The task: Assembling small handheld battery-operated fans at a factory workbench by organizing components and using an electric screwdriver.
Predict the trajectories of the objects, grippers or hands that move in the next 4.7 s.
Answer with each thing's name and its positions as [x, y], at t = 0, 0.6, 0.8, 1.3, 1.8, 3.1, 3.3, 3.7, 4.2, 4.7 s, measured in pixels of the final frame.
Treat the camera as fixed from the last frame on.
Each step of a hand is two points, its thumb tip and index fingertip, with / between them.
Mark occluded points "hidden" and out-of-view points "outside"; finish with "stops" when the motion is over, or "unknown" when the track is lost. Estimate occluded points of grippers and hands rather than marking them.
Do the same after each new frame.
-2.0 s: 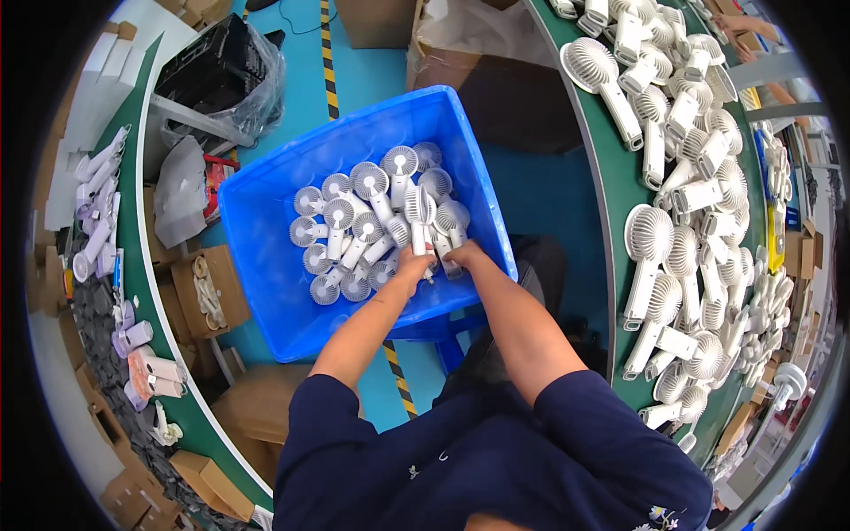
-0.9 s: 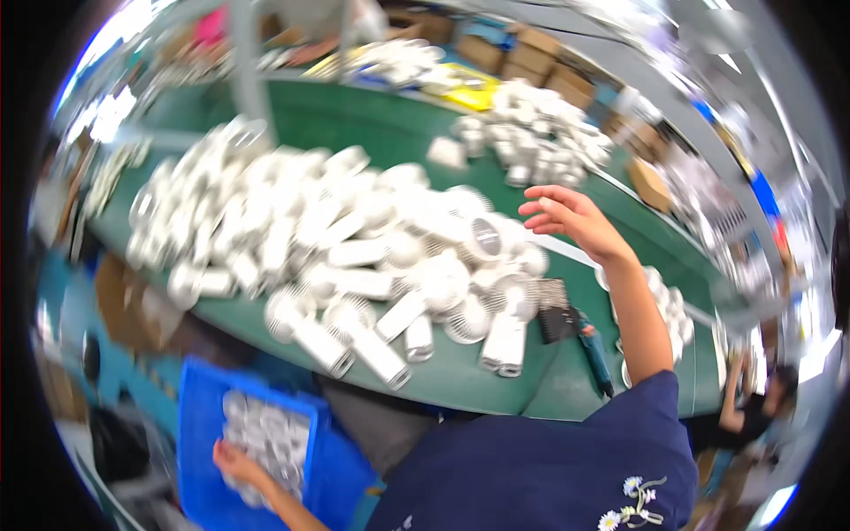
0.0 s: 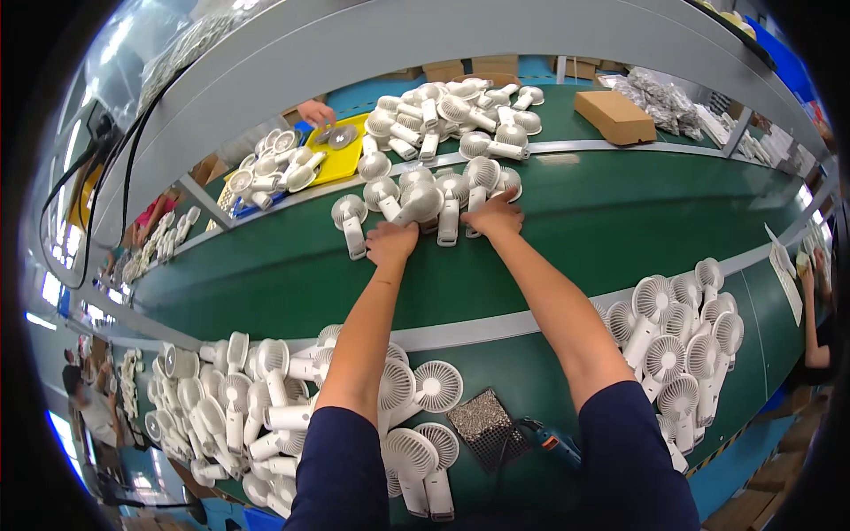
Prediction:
bunch of white handheld fans: [405, 202] [390, 189] [389, 182] [433, 169] [450, 170] outside outside [346, 527] hidden hidden
bunch of white handheld fans: [487, 186] [486, 166] [463, 173] [481, 173] [502, 171] [326, 513] [334, 518] [335, 516] hidden hidden
white handheld fan: [351, 222] [351, 222] [351, 222] [351, 222] [351, 222] [351, 222] [351, 222] [351, 222] [351, 222] [398, 204]
left hand: [413, 228]/[376, 226] [414, 209]/[392, 215] [415, 203]/[403, 207] [448, 193]/[440, 195] [465, 200]/[459, 198] outside/[357, 528] outside/[370, 530] [364, 524]/[374, 528] outside outside
right hand: [461, 216]/[514, 187] [467, 200]/[477, 206] [450, 204]/[478, 202] [453, 199]/[494, 197] [479, 196]/[476, 196] [348, 525]/[340, 507] outside/[345, 505] [346, 530]/[348, 518] [307, 357]/[315, 327] [430, 242]/[453, 243]

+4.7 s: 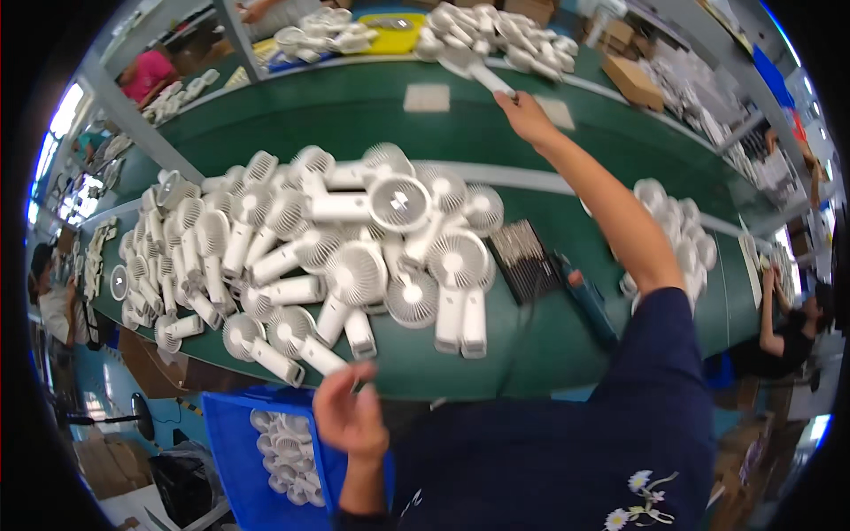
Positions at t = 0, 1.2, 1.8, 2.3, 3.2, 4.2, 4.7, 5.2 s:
white handheld fan: [474, 69] [508, 324] [539, 329] [539, 329] [543, 323] [546, 325] [545, 327] [551, 324]
teal electric screwdriver: hidden [689, 307] [667, 269] [655, 262] [644, 270] [642, 273] [644, 275] [654, 272]
black tray of screws: [525, 262] [525, 262] [525, 262] [530, 261] [555, 280] stops
left hand: [374, 387]/[348, 364] [556, 351]/[550, 327] [549, 405]/[544, 388] [546, 316]/[554, 296] [552, 358]/[559, 333] [560, 350]/[561, 325] [556, 352]/[560, 326] [559, 349]/[566, 320]
right hand: [500, 100]/[509, 112] [727, 355]/[720, 282] [706, 313]/[682, 236] [684, 307]/[654, 240] [691, 312]/[661, 248] [683, 320]/[651, 250] [690, 319]/[659, 250] [687, 317]/[649, 246]

